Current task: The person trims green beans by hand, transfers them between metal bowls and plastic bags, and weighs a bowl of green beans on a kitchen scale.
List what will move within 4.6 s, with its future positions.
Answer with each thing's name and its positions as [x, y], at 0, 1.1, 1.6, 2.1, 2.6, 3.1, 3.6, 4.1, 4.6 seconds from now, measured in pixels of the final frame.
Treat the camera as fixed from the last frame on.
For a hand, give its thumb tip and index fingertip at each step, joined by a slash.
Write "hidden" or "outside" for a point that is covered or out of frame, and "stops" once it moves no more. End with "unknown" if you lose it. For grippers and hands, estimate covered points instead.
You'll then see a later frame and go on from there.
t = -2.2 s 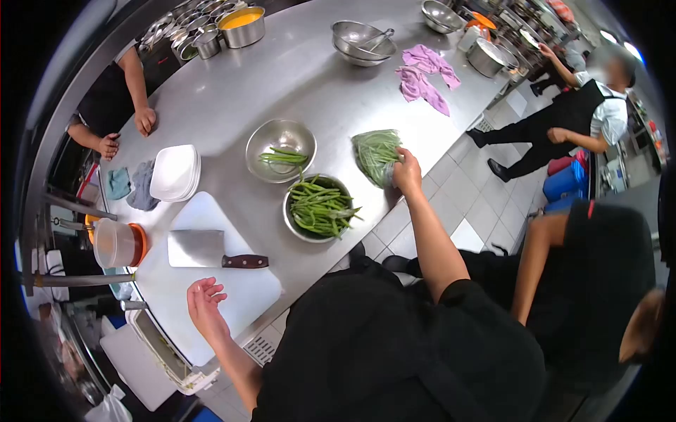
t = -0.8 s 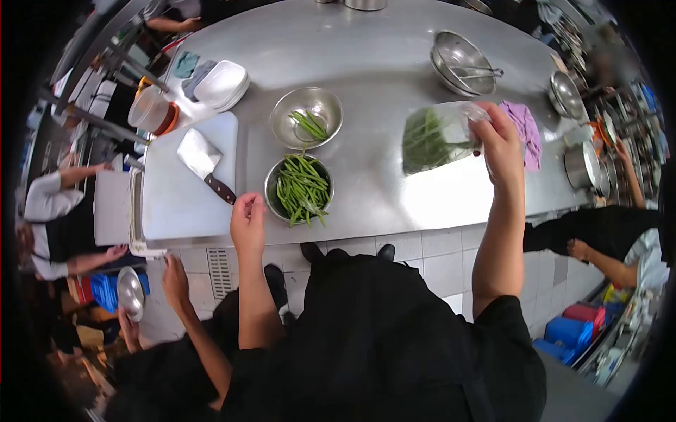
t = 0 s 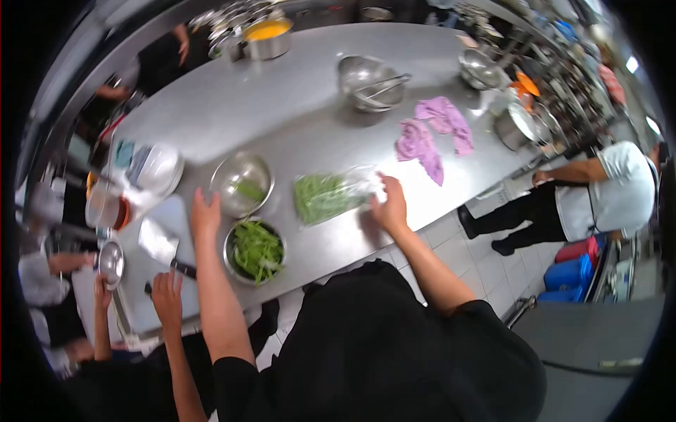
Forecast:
clear plastic bag of green beans: [333, 195] [347, 193] stops
left hand: [212, 192]/[202, 186] [238, 261]/[237, 258] [247, 267]/[242, 263] [245, 243]/[243, 229] [243, 246]/[241, 242] [243, 266]/[243, 268] [250, 264]/[253, 265] [255, 261]/[260, 265] [239, 255]/[240, 254]
right hand: [372, 194]/[380, 169] [271, 211]/[270, 208] [238, 210]/[244, 206] [265, 174]/[260, 179] [263, 223]/[261, 218] [299, 207]/[307, 207] [305, 235]/[307, 230] [308, 227]/[306, 223] [265, 230]/[252, 219]

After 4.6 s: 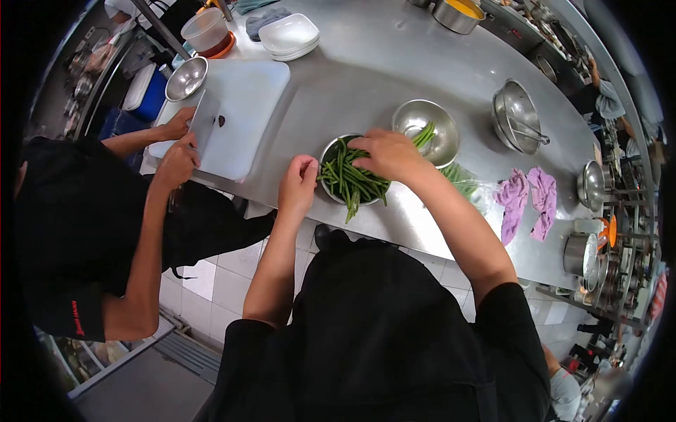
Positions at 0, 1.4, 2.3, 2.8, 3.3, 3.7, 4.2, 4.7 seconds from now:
smaller steel bowl of green beans: [354, 171] [354, 171] [354, 171] [360, 161] [362, 163] [363, 166] [361, 166] [367, 164]
handful of green beans: hidden hidden hidden hidden hidden hidden [394, 152] [427, 133]
left hand: [315, 159]/[314, 159] [361, 130]/[360, 147] [299, 147]/[299, 154] [332, 171]/[335, 183] [341, 173]/[344, 182] stops
right hand: [361, 157]/[357, 138] [418, 141]/[407, 138] [387, 143]/[382, 136] [375, 155]/[377, 149] [372, 163]/[378, 156] [372, 166]/[382, 161] [390, 149]/[384, 153] [429, 128]/[415, 126]

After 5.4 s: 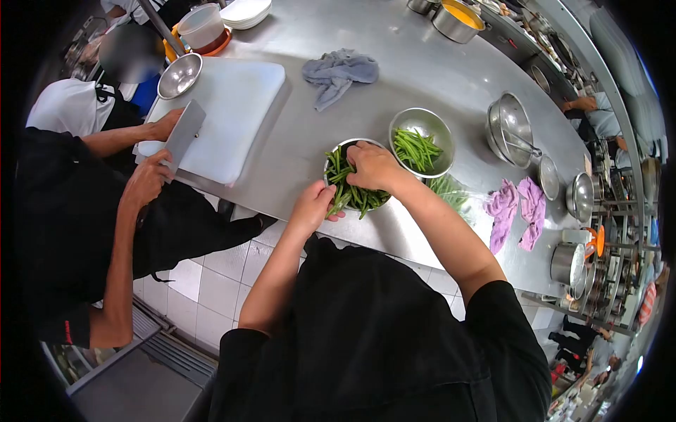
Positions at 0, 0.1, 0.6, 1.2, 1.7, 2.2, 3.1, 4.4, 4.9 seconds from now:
left hand: [333, 182]/[338, 189] [332, 183]/[338, 189] [332, 185]/[338, 190] [332, 185]/[336, 192] [330, 186]/[335, 190] [333, 190]/[337, 195] [339, 185]/[337, 195] [375, 166]/[367, 157] [426, 144]/[422, 133]
right hand: [349, 175]/[355, 158] [349, 175]/[355, 161] [360, 155]/[363, 156] [426, 125]/[429, 122] [371, 155]/[372, 148] [373, 162]/[384, 166] [348, 169]/[355, 167] [397, 132]/[394, 129] [439, 130]/[432, 129]

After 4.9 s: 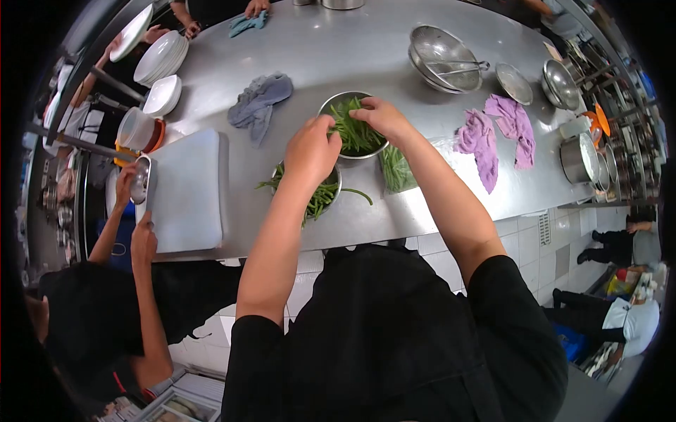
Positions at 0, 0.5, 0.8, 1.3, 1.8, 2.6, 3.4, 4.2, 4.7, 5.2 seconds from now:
clear plastic bag of green beans: [410, 167] [413, 165] [411, 166] [411, 166] [411, 166] [416, 164] [505, 285] [500, 271] [495, 251] [490, 298]
pink cloth: [478, 143] [478, 143] [478, 143] [478, 143] [478, 143] [478, 143] [478, 143] [370, 229] [498, 205] [565, 148]
left hand: [337, 131]/[330, 122] [367, 190]/[367, 187] [360, 189]/[354, 181] [332, 119]/[328, 113] [374, 129]/[372, 119] [295, 176]/[285, 168] [479, 186]/[476, 152] [381, 237]/[385, 222] [503, 226]/[516, 212] [569, 149]/[572, 142]
right hand: [350, 108]/[349, 109] [443, 146]/[442, 144] [362, 140]/[362, 135] [377, 133]/[383, 130] [395, 134]/[396, 139] [444, 159]/[466, 146] [527, 283]/[522, 280] [518, 274]/[515, 276] [520, 250]/[518, 252] [513, 296]/[510, 297]

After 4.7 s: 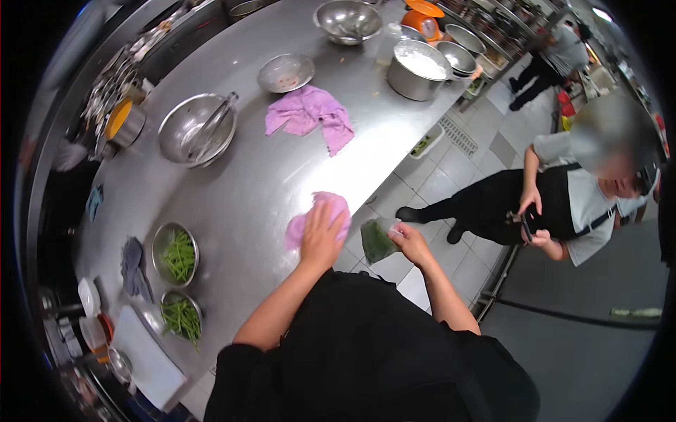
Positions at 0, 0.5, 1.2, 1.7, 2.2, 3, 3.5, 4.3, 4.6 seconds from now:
clear plastic bag of green beans: [380, 238] [413, 279] [407, 264] [389, 255] [381, 260] [383, 273] [340, 237] [311, 203] [272, 184]
larger steel bowl of green beans: [174, 254] [174, 254] [174, 254] [174, 254] [176, 251] [315, 147] stops
pink cloth: [320, 219] [370, 90] [361, 192] [261, 251] [253, 247] stops
left hand: [342, 233]/[344, 210] [379, 80]/[379, 69] [372, 209]/[377, 208] [257, 261]/[256, 255] [163, 254]/[160, 247] [264, 160]/[258, 154] [308, 222]/[347, 218] [283, 212]/[303, 203] [237, 205]/[253, 199]
right hand: [390, 231]/[392, 232] [423, 273]/[422, 274] [418, 263]/[416, 263] [397, 255]/[395, 256] [388, 258]/[387, 258] [386, 272]/[387, 275] [333, 232]/[333, 228] [311, 228]/[318, 198] [385, 143]/[382, 140]

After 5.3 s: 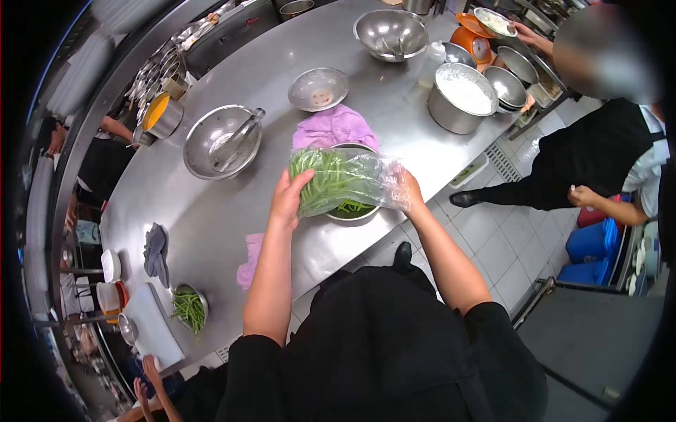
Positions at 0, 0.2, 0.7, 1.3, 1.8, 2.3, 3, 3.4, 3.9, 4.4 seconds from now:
clear plastic bag of green beans: [343, 181] [371, 169] [356, 116] [403, 59] [485, 48] [525, 33] outside outside outside [486, 2]
larger steel bowl of green beans: [352, 185] [352, 185] [406, 143] [457, 76] [478, 66] [492, 58] [497, 35] [491, 21] stops
left hand: [308, 169]/[307, 160] [336, 157]/[337, 151] [327, 123]/[345, 114] [378, 61]/[391, 58] [473, 34]/[459, 28] [519, 21]/[508, 8] outside outside outside outside
right hand: [382, 177]/[388, 170] [411, 162]/[412, 157] [440, 132]/[449, 139] [494, 72]/[500, 80] [510, 59]/[515, 66] [519, 55]/[524, 62] [517, 32]/[520, 37] [508, 22]/[510, 26] [503, 22]/[505, 25] [505, 15]/[502, 22]

